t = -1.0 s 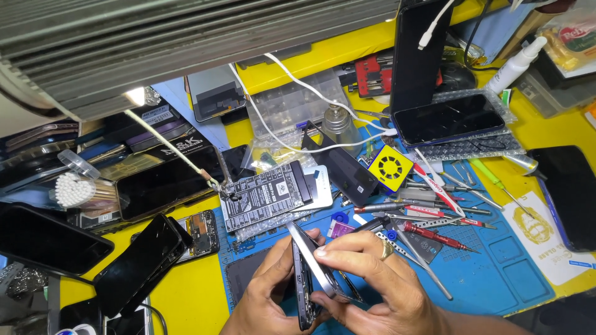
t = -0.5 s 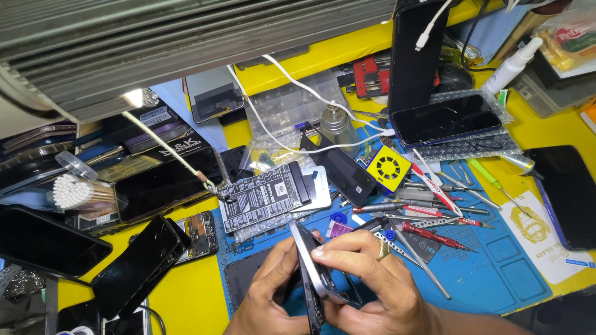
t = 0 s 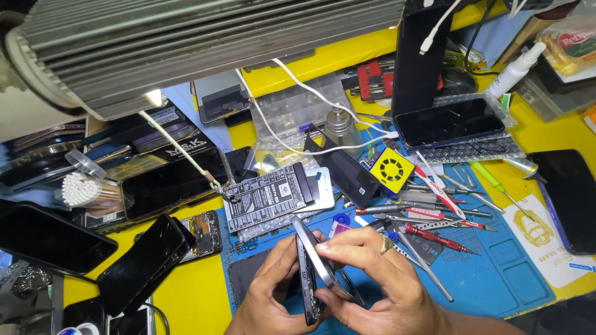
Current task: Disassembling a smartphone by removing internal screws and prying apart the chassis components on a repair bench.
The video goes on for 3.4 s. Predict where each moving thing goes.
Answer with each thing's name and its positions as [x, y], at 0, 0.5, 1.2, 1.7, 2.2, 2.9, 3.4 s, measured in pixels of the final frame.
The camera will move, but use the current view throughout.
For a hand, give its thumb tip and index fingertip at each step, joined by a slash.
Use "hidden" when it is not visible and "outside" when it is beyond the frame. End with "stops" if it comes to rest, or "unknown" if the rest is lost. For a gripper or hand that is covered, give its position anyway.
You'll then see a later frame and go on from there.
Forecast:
opened smartphone with exposed battery and circuit board: [306, 280] [307, 283] [309, 285] [255, 250] [233, 246] [253, 249] [197, 228]
silver-edged phone chassis frame: [325, 263] [324, 260] [320, 260] [354, 228] [344, 264] [344, 283] [330, 276]
left hand: [332, 305]/[307, 234] [334, 311]/[314, 240] [331, 300]/[310, 235] [276, 306]/[276, 226] [193, 280]/[263, 221] [213, 260]/[286, 239] [155, 238]/[222, 206]
right hand: [318, 293]/[325, 249] [318, 294]/[323, 252] [322, 290]/[324, 253] [365, 216]/[374, 177] [336, 230]/[328, 206] [320, 259]/[308, 249] [312, 259]/[303, 250]

